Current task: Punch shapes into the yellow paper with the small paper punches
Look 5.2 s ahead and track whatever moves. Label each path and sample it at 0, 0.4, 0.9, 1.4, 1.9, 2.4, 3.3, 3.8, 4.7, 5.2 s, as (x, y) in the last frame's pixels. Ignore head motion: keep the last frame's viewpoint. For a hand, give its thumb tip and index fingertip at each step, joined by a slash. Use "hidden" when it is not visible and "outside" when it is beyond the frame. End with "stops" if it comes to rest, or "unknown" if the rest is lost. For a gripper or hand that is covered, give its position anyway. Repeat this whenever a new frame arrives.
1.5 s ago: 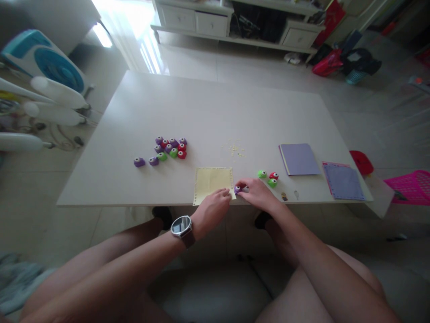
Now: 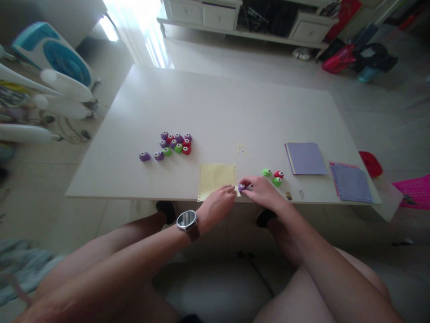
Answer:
purple paper punch: (242, 188) (240, 187) (240, 189) (239, 189) (238, 189) (239, 190) (240, 189) (240, 189) (248, 185) (253, 189)
left hand: (233, 197)/(237, 199) (235, 197)/(239, 197) (228, 197)/(233, 181) (227, 201)/(235, 184) (227, 201)/(235, 184) (246, 187)/(235, 190) (242, 190)/(237, 186) (221, 194)/(219, 185) (216, 194)/(214, 185) (217, 194)/(214, 185)
right hand: (243, 189)/(239, 189) (243, 189)/(237, 188) (239, 189)/(243, 184) (237, 189)/(242, 189) (237, 188)/(241, 189) (237, 188)/(244, 188) (236, 190)/(243, 186) (239, 190)/(243, 189) (248, 187)/(246, 186) (253, 191)/(245, 191)

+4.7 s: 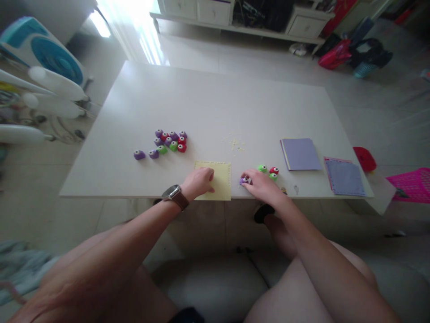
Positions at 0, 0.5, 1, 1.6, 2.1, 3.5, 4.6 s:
purple paper punch: (243, 181) (248, 186) (249, 183) (251, 180) (259, 174) (268, 171) (268, 171)
purple paper punch: (153, 154) (153, 154) (153, 154) (153, 154) (153, 154) (207, 161) (240, 158)
left hand: (212, 191)/(210, 183) (213, 191)/(210, 183) (213, 190)/(210, 182) (213, 190)/(210, 182) (212, 187)/(211, 183) (208, 163)/(212, 152) (220, 195)/(222, 189)
right hand: (244, 184)/(241, 183) (248, 188)/(241, 188) (247, 181)/(242, 168) (256, 180)/(248, 181) (258, 175)/(259, 175) (229, 168)/(228, 167) (244, 154)/(243, 155)

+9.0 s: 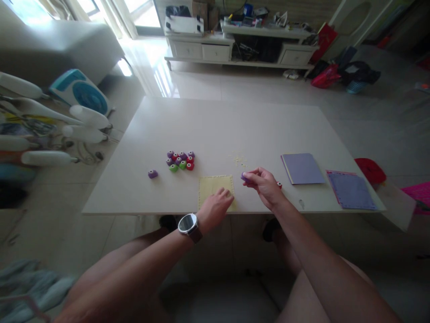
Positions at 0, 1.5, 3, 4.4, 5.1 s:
purple paper punch: (246, 178) (241, 196) (239, 197) (237, 200) (237, 201)
left hand: (225, 212)/(232, 205) (224, 204)/(226, 208) (226, 204)/(226, 208) (222, 211)/(228, 193) (225, 211)/(229, 192)
right hand: (243, 173)/(249, 175) (242, 199)/(239, 198) (239, 199)/(236, 198) (235, 200)/(239, 200) (235, 201)/(239, 200)

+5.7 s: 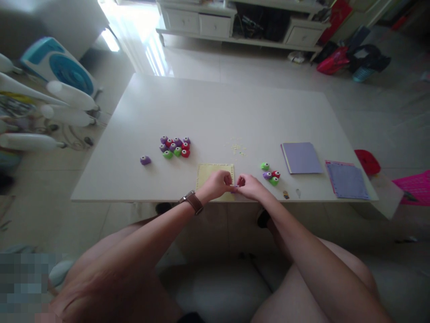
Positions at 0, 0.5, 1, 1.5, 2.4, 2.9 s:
purple paper punch: (234, 189) (233, 189) (233, 189) (238, 186) (247, 185) hidden
left hand: (239, 190)/(230, 186) (236, 190)/(231, 185) (218, 196)/(216, 189) stops
right hand: (231, 191)/(237, 186) (230, 191)/(237, 186) (231, 190)/(235, 187) (239, 190)/(239, 184) (249, 187)/(245, 185) (240, 188)/(236, 180)

